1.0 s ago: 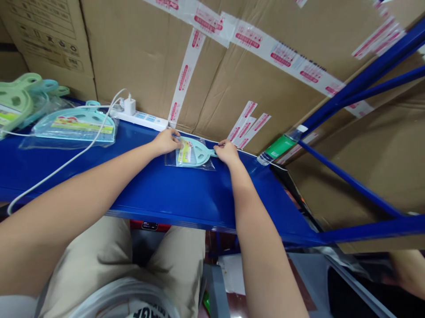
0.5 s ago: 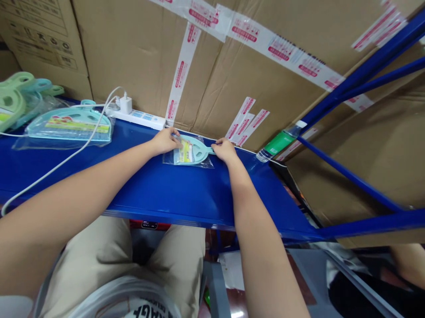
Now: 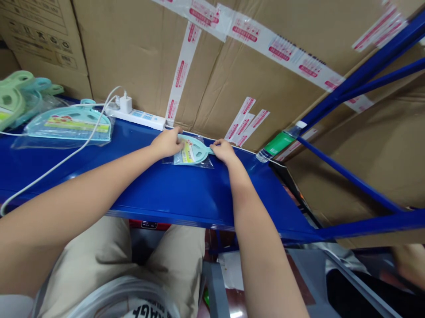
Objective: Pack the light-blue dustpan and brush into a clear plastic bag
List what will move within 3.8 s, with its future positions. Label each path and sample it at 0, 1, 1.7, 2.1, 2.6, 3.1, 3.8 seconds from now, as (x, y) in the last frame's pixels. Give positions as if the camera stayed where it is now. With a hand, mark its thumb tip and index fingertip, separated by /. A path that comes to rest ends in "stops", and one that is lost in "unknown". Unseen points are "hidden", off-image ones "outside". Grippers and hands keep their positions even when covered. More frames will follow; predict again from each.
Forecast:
small light-blue dustpan and brush set in clear bag: (191, 151) (191, 150) (193, 150) (195, 147) (192, 141) (189, 141) (187, 131)
left hand: (180, 147)/(183, 135) (175, 146)/(180, 136) (170, 147)/(174, 137) (171, 139)/(168, 131) (182, 134)/(180, 138) (179, 138)/(177, 141) (177, 127)/(177, 125)
right hand: (209, 147)/(211, 147) (211, 149)/(212, 149) (216, 151)/(217, 145) (216, 147)/(218, 141) (216, 141)/(217, 135) (214, 141)/(215, 136) (203, 134)/(203, 136)

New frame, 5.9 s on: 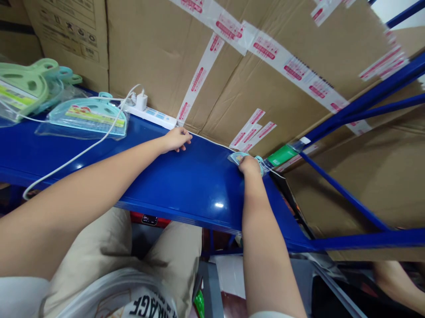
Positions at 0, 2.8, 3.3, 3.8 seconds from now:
wide light-blue dustpan and brush set in clear bag: (90, 117) (88, 119) (101, 126) hidden
left hand: (191, 139)/(192, 139) (133, 118)/(123, 93) (142, 119)/(133, 103) unknown
right hand: (241, 165)/(238, 163) (226, 159)/(224, 161) stops

